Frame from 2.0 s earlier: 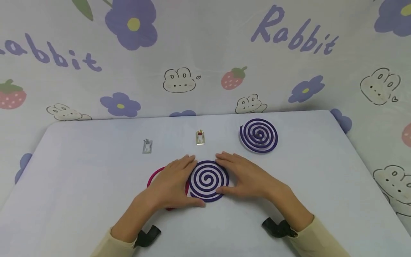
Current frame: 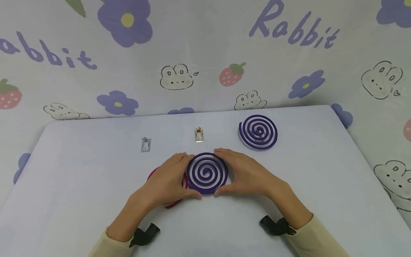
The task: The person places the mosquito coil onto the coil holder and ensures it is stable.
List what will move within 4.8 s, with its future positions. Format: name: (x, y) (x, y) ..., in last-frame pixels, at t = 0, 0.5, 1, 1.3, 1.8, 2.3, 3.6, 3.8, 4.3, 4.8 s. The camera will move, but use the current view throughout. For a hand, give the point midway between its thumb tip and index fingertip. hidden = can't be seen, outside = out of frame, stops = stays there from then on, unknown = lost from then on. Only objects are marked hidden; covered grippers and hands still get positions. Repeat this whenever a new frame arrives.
purple spiral mosquito coil: (207, 173) (202, 162) (200, 148) (200, 140) (198, 127) (198, 124) (199, 125) stops
left hand: (203, 172) (197, 160) (196, 143) (195, 133) (192, 122) (191, 118) (195, 118) (193, 117) (196, 118) (197, 120)
right hand: (218, 168) (213, 159) (212, 147) (212, 141) (208, 126) (208, 114) (208, 117) (207, 115) (207, 117) (207, 119)

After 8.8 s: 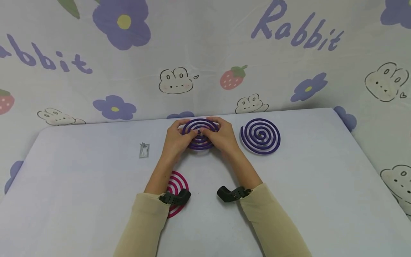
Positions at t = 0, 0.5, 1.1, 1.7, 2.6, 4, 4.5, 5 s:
left hand: (198, 127) (198, 127) (197, 126) (199, 126) (198, 125) (193, 128) (186, 145) (171, 174)
right hand: (208, 125) (208, 125) (208, 125) (208, 125) (209, 124) (205, 125) (197, 139) (182, 165)

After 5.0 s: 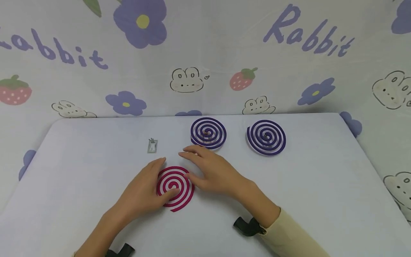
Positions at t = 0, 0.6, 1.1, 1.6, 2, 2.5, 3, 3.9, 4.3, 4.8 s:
pink spiral mosquito coil: (174, 188) (175, 189) (174, 190) (172, 188) (172, 186) (174, 188) (172, 183) (161, 164) (155, 153) (151, 138)
left hand: (179, 170) (175, 183) (176, 187) (176, 185) (175, 183) (177, 185) (174, 182) (164, 165) (157, 155) (155, 142)
right hand: (190, 161) (188, 181) (187, 184) (185, 182) (185, 181) (185, 181) (183, 179) (174, 161) (168, 151) (164, 135)

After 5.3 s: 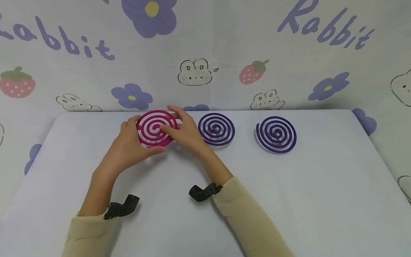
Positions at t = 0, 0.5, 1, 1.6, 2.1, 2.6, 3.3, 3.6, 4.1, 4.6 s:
pink spiral mosquito coil: (157, 128) (157, 128) (159, 131) (159, 134) stops
left hand: (161, 133) (160, 130) (157, 126) stops

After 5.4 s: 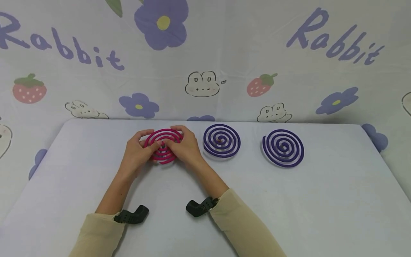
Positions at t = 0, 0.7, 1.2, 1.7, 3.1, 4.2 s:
left hand: (166, 136) (166, 135) (166, 135) (166, 135) (165, 135) (156, 132)

